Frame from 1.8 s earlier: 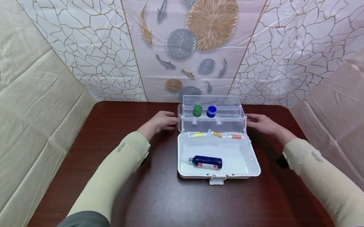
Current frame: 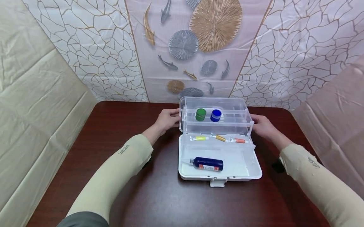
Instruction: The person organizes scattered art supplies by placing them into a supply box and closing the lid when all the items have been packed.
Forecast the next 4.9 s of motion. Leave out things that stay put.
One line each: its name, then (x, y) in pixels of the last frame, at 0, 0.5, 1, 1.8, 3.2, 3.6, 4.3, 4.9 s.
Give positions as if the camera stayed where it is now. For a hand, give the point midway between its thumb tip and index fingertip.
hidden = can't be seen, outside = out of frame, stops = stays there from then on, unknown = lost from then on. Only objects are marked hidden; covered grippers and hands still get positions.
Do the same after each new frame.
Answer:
white plastic supply box with clear lid: (218, 144) (219, 142) (219, 142) (219, 142) (219, 144) (220, 145) (221, 150) (221, 151)
left hand: (186, 113) (186, 110) (186, 110) (186, 106) (186, 108) (186, 113) (185, 129) (184, 138)
right hand: (246, 120) (249, 117) (251, 115) (253, 109) (257, 115) (261, 120) (264, 134) (263, 145)

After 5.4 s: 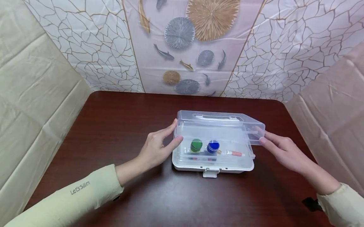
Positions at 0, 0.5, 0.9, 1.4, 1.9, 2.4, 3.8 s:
white plastic supply box with clear lid: (216, 142) (215, 144) (215, 145) (214, 145) (214, 144) (214, 144) (195, 126)
left hand: (183, 129) (183, 138) (183, 146) (182, 151) (181, 150) (181, 152) (166, 132)
right hand: (261, 135) (257, 145) (254, 151) (251, 154) (250, 154) (249, 154) (229, 133)

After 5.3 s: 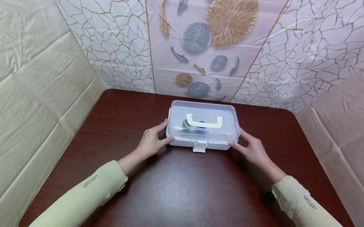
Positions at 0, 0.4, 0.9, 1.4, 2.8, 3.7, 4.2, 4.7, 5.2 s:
right hand: (235, 133) (235, 133) (238, 132) (247, 145) (212, 150) (213, 153) (212, 151) (212, 149) (212, 147)

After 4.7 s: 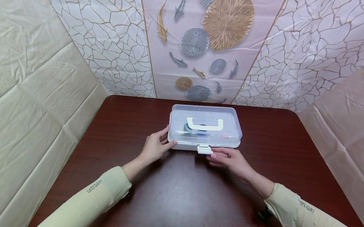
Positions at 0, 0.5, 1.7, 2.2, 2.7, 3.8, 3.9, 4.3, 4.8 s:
right hand: (213, 152) (213, 150) (213, 146) (211, 144) stops

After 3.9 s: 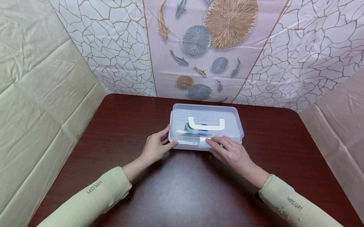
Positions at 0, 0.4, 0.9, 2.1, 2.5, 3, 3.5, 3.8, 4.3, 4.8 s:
right hand: (212, 144) (211, 143) (210, 145) (210, 147) (210, 147) (210, 148) (221, 136) (218, 138) stops

